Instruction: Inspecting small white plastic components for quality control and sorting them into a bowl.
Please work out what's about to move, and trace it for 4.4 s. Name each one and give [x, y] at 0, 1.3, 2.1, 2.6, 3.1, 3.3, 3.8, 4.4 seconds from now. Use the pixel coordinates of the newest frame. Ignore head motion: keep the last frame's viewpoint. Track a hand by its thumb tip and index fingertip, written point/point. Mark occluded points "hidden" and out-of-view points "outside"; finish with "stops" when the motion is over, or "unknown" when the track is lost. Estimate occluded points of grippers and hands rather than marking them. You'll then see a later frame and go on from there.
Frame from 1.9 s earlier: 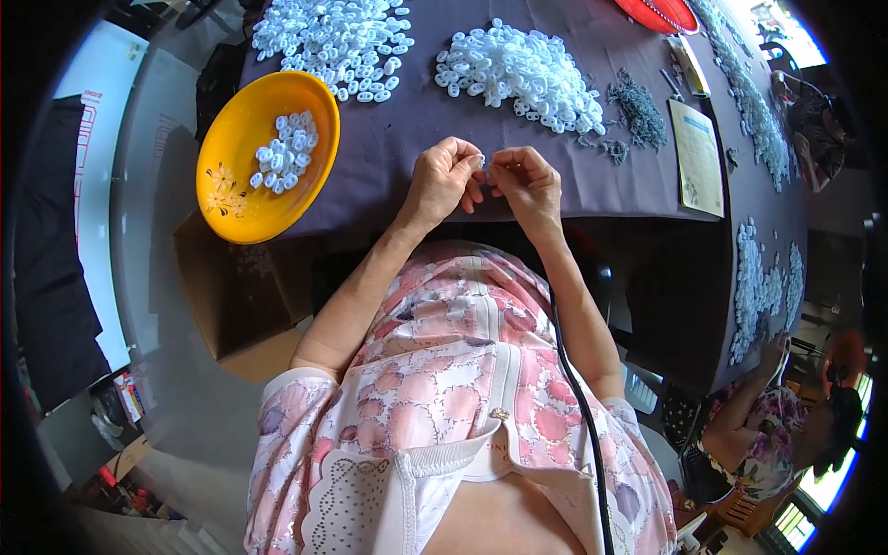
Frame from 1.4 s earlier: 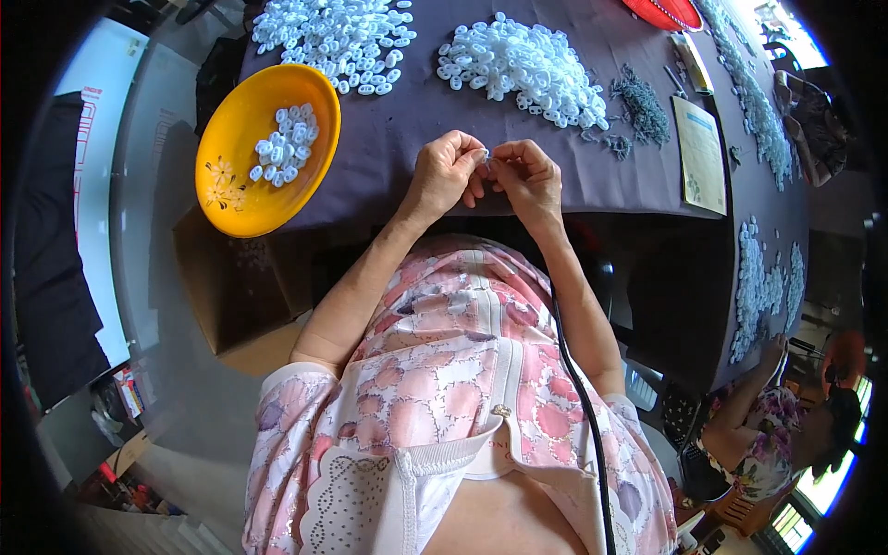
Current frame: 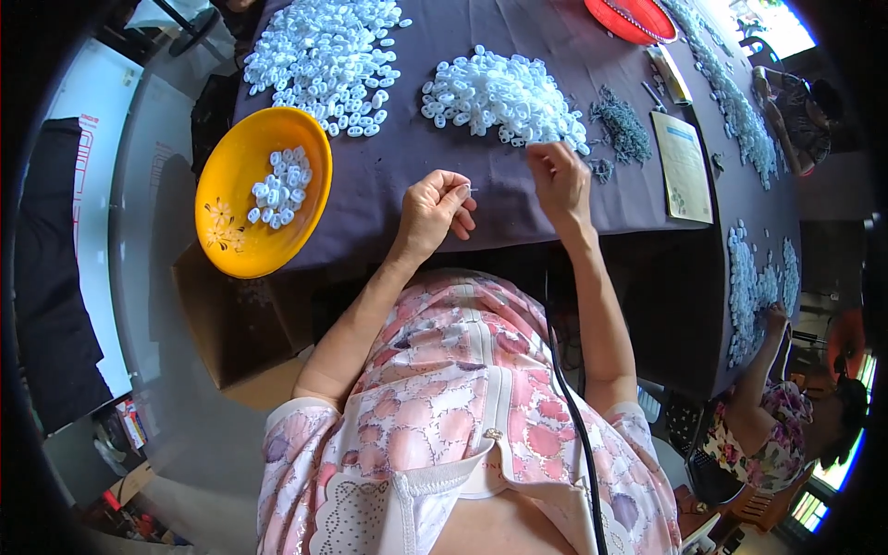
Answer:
white oval plastic housing: hidden hidden [497, 177] [494, 179] [487, 186] stops
right hand: [532, 159]/[532, 150] [502, 175]/[504, 164] [497, 186]/[492, 169] [494, 190]/[494, 175] [491, 195]/[495, 185] [486, 202]/[486, 190] [491, 188]/[485, 176] [486, 188]/[483, 174]

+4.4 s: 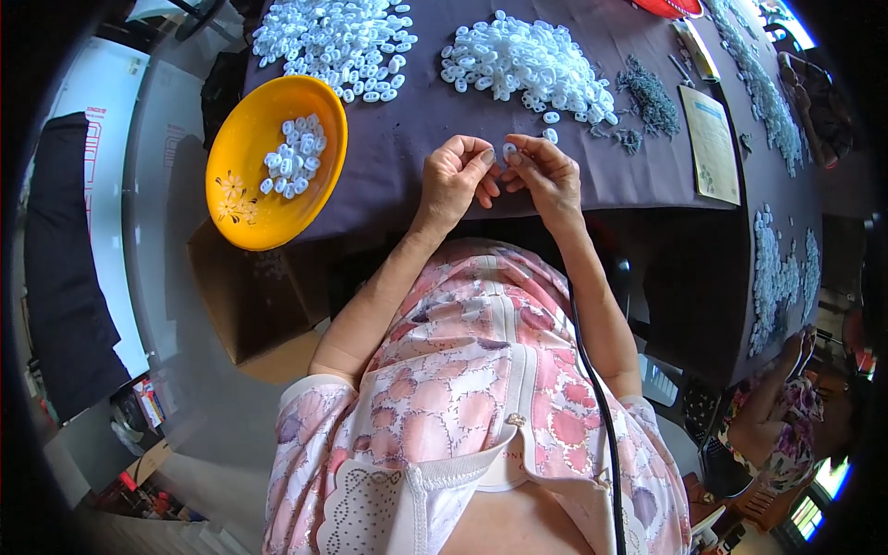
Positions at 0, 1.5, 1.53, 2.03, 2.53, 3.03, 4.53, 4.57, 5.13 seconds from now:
left hand: [491, 150]/[492, 153] [493, 157]/[497, 151] [496, 158]/[499, 151] [498, 162]/[504, 163] [499, 162]/[494, 161] [495, 157]/[495, 166] [438, 143]/[435, 138] [460, 148]/[457, 144] [565, 151]/[563, 148]
right hand: [511, 154]/[507, 140] [508, 163]/[505, 150] [510, 163]/[505, 151] [514, 169]/[509, 161] [509, 167]/[510, 162] [505, 172]/[506, 156] [590, 144]/[592, 143] [590, 145]/[592, 143] [575, 157]/[573, 153]

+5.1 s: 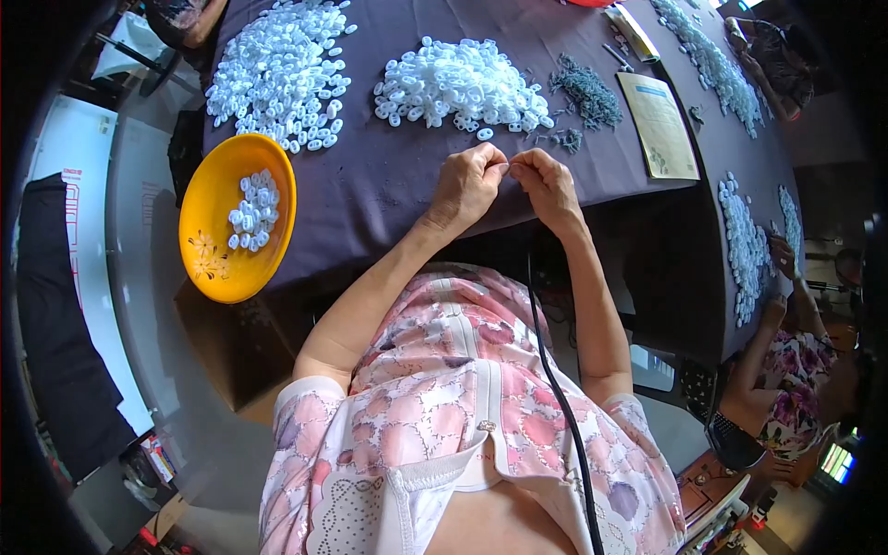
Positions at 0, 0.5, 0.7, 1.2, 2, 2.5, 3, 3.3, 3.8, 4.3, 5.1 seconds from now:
small white plastic plunger: hidden hidden hidden hidden hidden [452, 170] [449, 175] [449, 176] [449, 187] stops
tiny metal spring: [509, 164] hidden hidden hidden hidden [461, 172] [454, 174] [454, 176] hidden hidden hidden
left hand: [504, 164]/[502, 162] [506, 172]/[502, 175] [500, 168]/[501, 175] [487, 155]/[488, 159] [461, 135]/[461, 133] [453, 168]/[456, 167] [447, 173]/[453, 174] [448, 176]/[450, 179] [446, 179]/[445, 177] [447, 178]/[450, 179] [450, 179]/[452, 182]
right hand: [515, 167]/[514, 164] [543, 147]/[546, 144] [519, 168]/[520, 155] [508, 172]/[505, 171] [503, 172]/[501, 170] [463, 173]/[463, 172] [460, 175]/[461, 172] [460, 178]/[459, 176] [461, 181]/[460, 180] stops

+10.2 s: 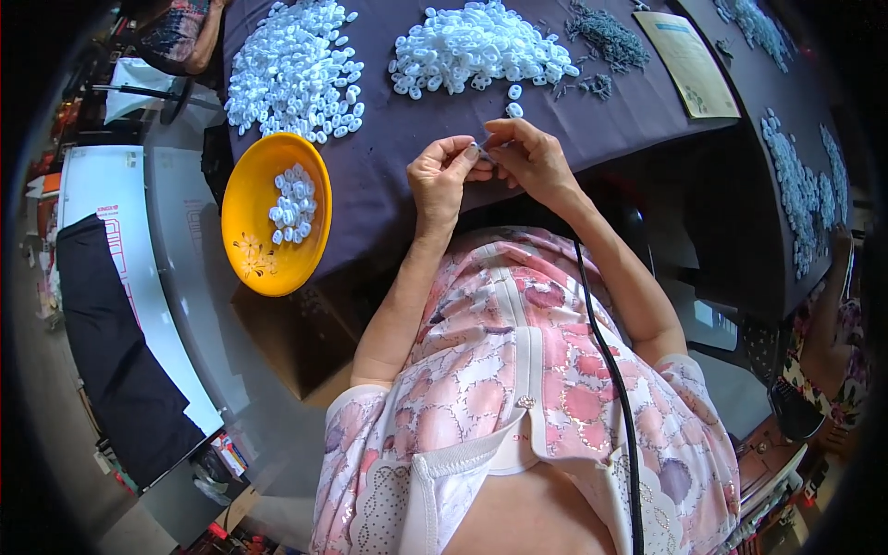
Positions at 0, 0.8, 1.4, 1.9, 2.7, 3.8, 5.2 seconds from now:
right hand: [494, 148]/[486, 134] [494, 150]/[488, 141] [505, 144]/[502, 139] [502, 158]/[498, 148] [493, 148]/[486, 139] stops

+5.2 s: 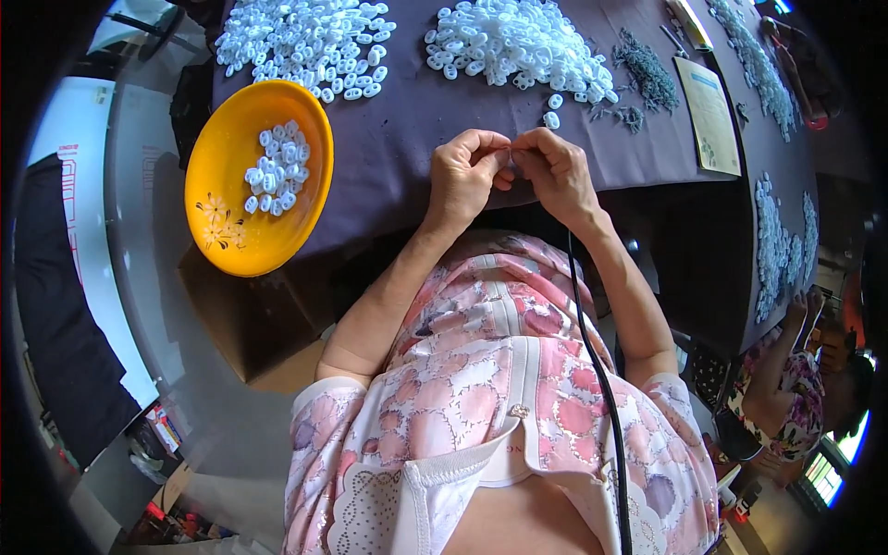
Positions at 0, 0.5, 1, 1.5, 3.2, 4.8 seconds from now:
white oval plastic housing: [551, 121] [551, 121] [551, 121] [546, 117] [526, 140] [513, 132]
left hand: [505, 148]/[509, 146] [502, 146]/[506, 146] [500, 147]/[499, 141] [507, 143]/[507, 134] stops
right hand: [521, 153]/[520, 147] [515, 152]/[511, 150] [520, 163]/[515, 157] [546, 124]/[555, 115] [536, 133]/[530, 120] [516, 140]/[513, 128]

